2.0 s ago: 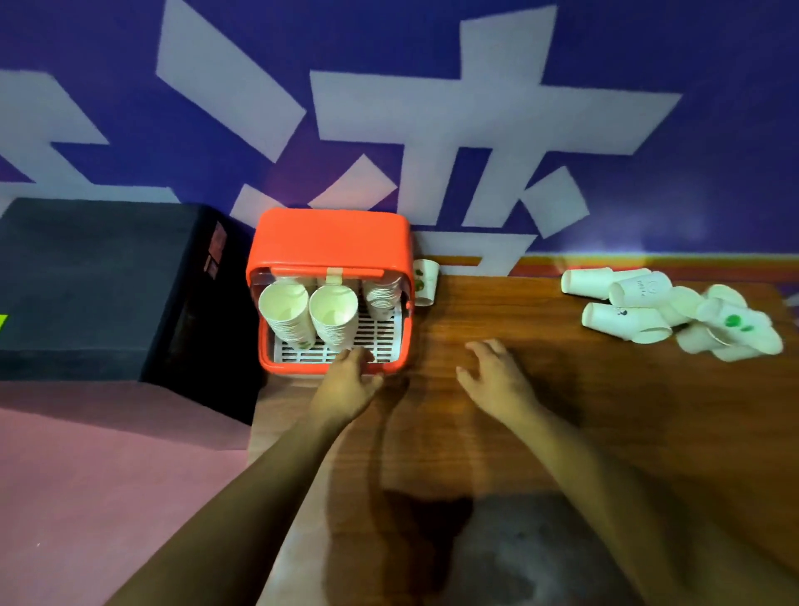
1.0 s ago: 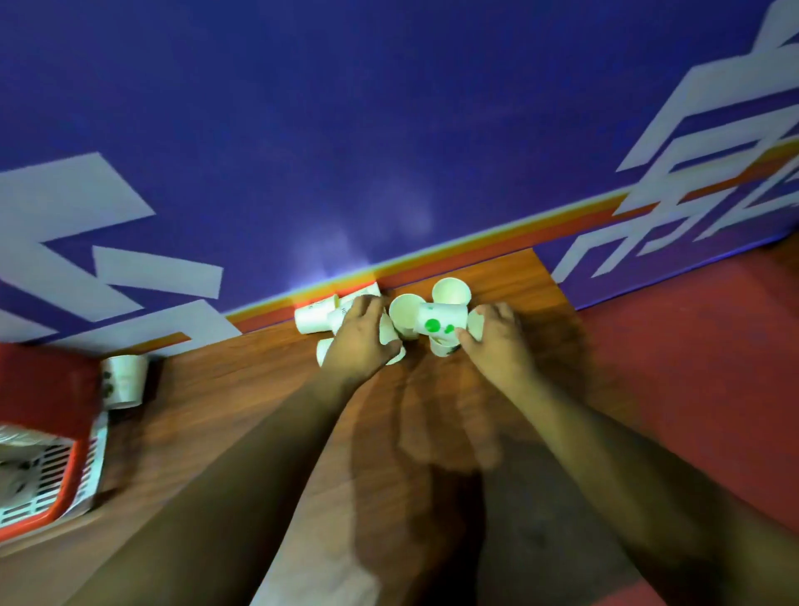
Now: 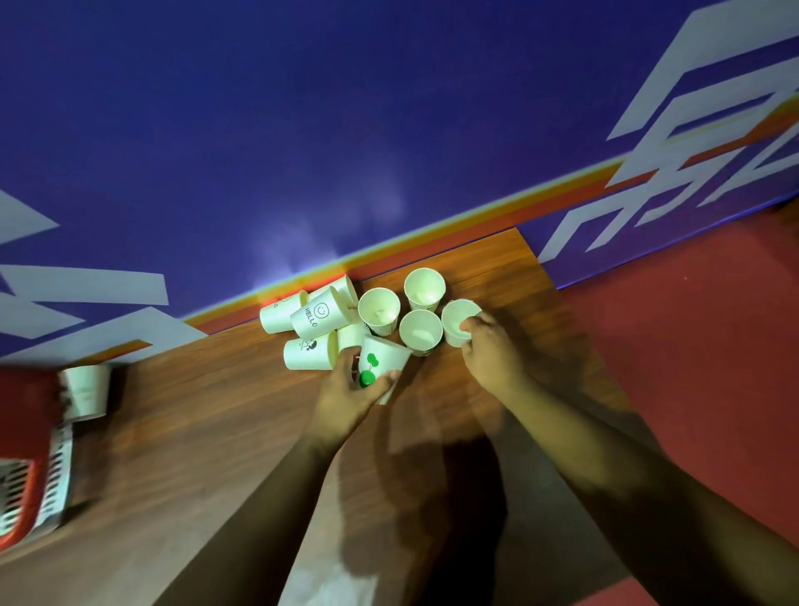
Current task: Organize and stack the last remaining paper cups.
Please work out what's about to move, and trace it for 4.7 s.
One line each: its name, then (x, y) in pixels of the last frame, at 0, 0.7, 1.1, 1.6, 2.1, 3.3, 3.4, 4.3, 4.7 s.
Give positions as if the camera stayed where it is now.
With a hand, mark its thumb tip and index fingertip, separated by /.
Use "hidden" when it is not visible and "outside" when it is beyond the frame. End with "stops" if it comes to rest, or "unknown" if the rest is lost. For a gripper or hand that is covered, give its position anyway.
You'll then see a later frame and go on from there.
paper cup with green spots: (381, 366) (360, 412) (337, 478) (334, 445) (343, 424) (351, 403) stops
white paper cup: (459, 321) (461, 342) (398, 410) (349, 395) hidden hidden hidden hidden hidden
white paper cup: (378, 310) (378, 310) (378, 310) (378, 310) (378, 310) (378, 310) (378, 310) (389, 309) (370, 340)
left hand: (396, 374)/(376, 354) (374, 431)/(354, 399) (359, 517)/(341, 450) (339, 451)/(330, 433) (347, 422)/(335, 419) (346, 406)/(348, 404) (350, 407)/(348, 400) (349, 404)/(347, 401) (357, 409)/(346, 396)
right hand: (469, 345)/(464, 331) (478, 356)/(480, 345) (425, 431)/(413, 424) (384, 386)/(382, 384) (432, 350)/(423, 347) (443, 305)/(440, 303) (444, 293)/(442, 290) (406, 321)/(403, 320) (397, 332)/(391, 330)

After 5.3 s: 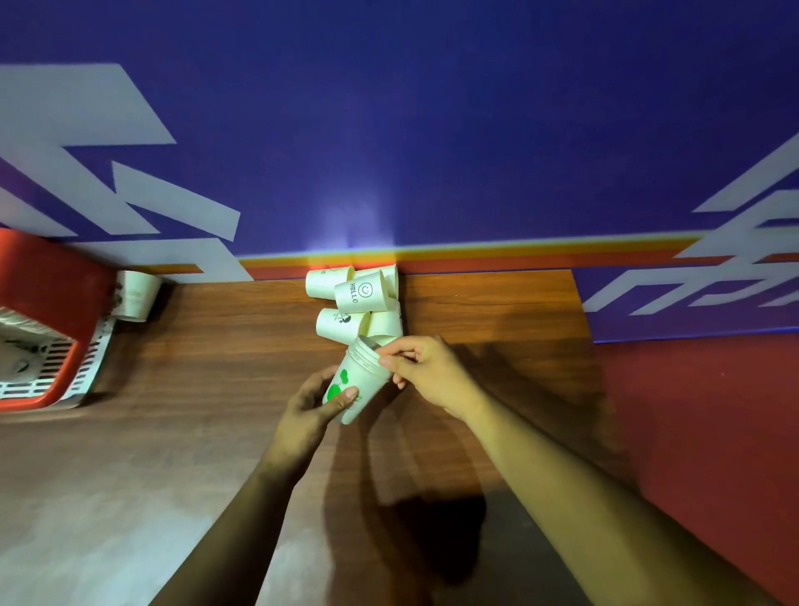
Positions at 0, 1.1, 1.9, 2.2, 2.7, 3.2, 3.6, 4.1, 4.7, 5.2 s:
paper cup with green spots: (353, 386) (280, 377) (258, 426) (212, 443) (205, 452) (215, 443) (208, 443) (236, 425) (223, 411) (216, 392)
white paper cup: (386, 324) (370, 329) (300, 397) hidden hidden hidden hidden hidden hidden hidden
paper cup with panda print: (341, 326) (341, 326) (341, 326) (308, 403) (276, 399) (274, 407) hidden hidden hidden hidden
paper cup with HELLO smiley: (362, 294) (362, 294) (362, 294) (362, 294) (362, 294) (362, 294) (346, 372) (279, 400) hidden hidden
paper cup with yellow star: (385, 277) (385, 277) (385, 277) (385, 277) (385, 277) (385, 277) (385, 277) (385, 277) (371, 324) (283, 350)
left hand: (358, 393)/(352, 370) (275, 382)/(282, 365) (261, 444)/(266, 408) (210, 459)/(212, 427) (208, 476)/(202, 440) (216, 464)/(215, 431) (208, 463)/(203, 431) (243, 446)/(241, 409) (227, 432)/(221, 403) (219, 403)/(220, 376)
right hand: (384, 359)/(375, 354) (386, 332)/(390, 329) (319, 393)/(313, 404) (306, 395)/(311, 409) (273, 398)/(269, 392) (280, 412)/(274, 410) (351, 376)/(357, 381) (285, 401)/(275, 398) (380, 333)/(384, 332) (284, 347)/(279, 350)

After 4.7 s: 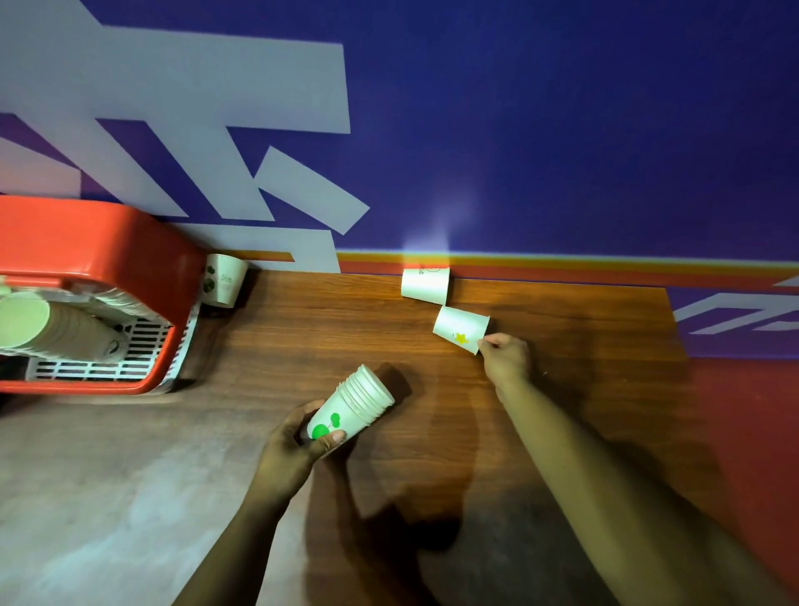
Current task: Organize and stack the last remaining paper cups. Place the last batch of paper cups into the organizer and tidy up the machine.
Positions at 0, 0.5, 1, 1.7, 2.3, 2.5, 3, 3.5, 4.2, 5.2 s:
paper cup with green spots: (337, 415) (329, 394) (318, 385) (266, 388) (175, 409) (158, 425) (162, 449) (202, 507) (147, 489) (82, 359)
paper cup with yellow star: (461, 329) (392, 353) hidden hidden hidden hidden hidden hidden hidden hidden
white paper cup with small print: (426, 284) (426, 284) (422, 284) (313, 329) hidden hidden hidden hidden hidden hidden
paper cup with green spots: (223, 280) (223, 280) (223, 280) (223, 280) (223, 280) (220, 284) (212, 325) (245, 405) hidden hidden
left hand: (343, 438)/(334, 406) (335, 407)/(331, 377) (320, 394)/(319, 372) (269, 393)/(266, 368) (171, 413)/(179, 395) (153, 431)/(159, 414) (167, 453)/(159, 431) (200, 539)/(202, 465) (125, 525)/(124, 469) (36, 379)/(15, 384)
right hand: (483, 341)/(483, 340) (410, 355)/(403, 358) (435, 288)/(450, 297) (331, 327)/(324, 320) (220, 273)/(240, 248) (215, 279)/(226, 262) (232, 313)/(225, 306) (268, 422)/(252, 420) (177, 481)/(206, 413) (54, 377)/(114, 328)

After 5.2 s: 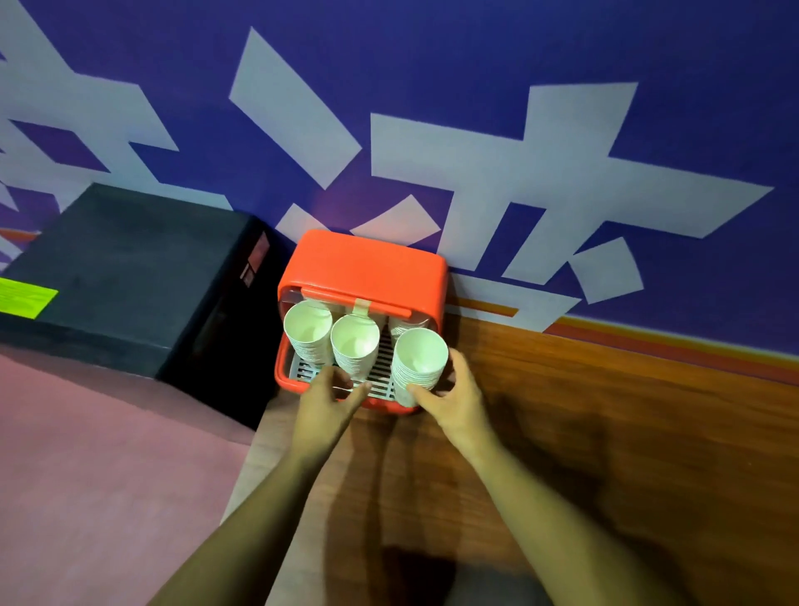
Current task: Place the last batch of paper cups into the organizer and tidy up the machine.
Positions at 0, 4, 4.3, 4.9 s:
paper cup with green spots: (415, 379) (395, 353) stops
clear organizer lid with orange handle: (361, 306) (352, 338) stops
left hand: (369, 388)/(352, 389) (322, 366)/(284, 325) unknown
right hand: (405, 391)/(431, 356) (364, 373)/(391, 353) unknown

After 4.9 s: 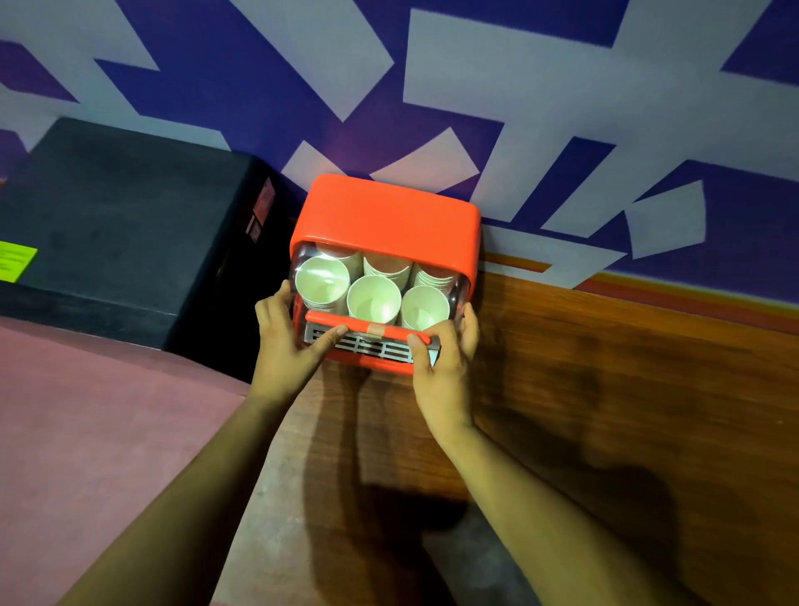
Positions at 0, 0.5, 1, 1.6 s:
left hand: (346, 328)/(304, 284) (357, 343)/(286, 287) (360, 340)/(286, 291) (354, 361)/(296, 318)
right hand: (414, 337)/(423, 334) (411, 339)/(423, 336) (411, 342)/(424, 341) (399, 362)/(462, 327)

